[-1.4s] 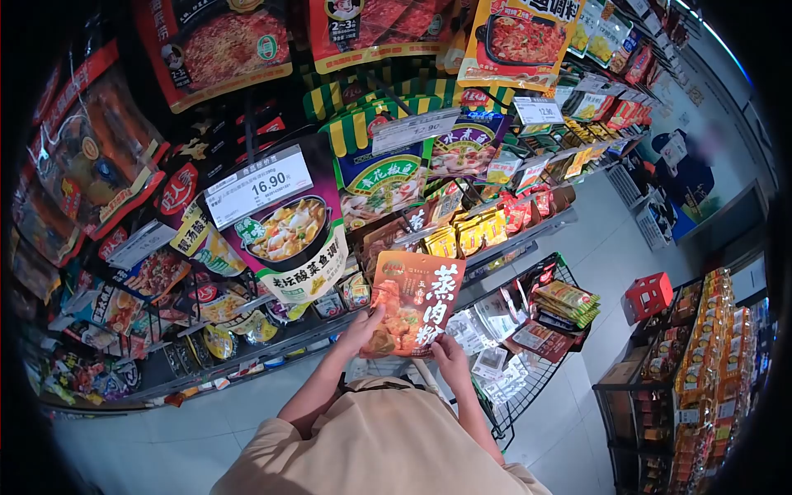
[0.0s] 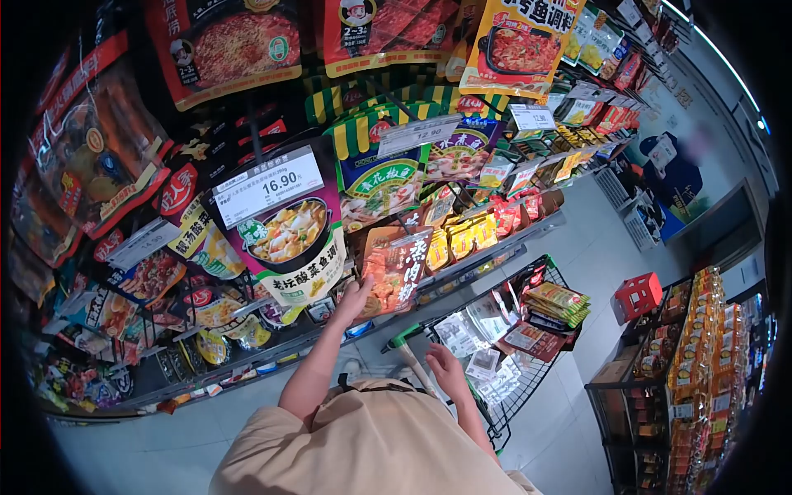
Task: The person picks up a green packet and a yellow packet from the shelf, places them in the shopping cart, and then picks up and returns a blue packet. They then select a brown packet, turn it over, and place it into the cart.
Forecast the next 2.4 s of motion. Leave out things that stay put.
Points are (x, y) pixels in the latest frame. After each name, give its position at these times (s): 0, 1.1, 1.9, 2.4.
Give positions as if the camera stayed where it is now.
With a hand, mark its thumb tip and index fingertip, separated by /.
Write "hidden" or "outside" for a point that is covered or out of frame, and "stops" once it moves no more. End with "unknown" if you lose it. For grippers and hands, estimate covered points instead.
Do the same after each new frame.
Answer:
orange-brown seasoning packet: (395, 272) (391, 258) (386, 253) (381, 248)
right hand: (428, 357)/(430, 346) (432, 358)/(434, 347) (438, 361)/(441, 350) (450, 369)/(454, 359)

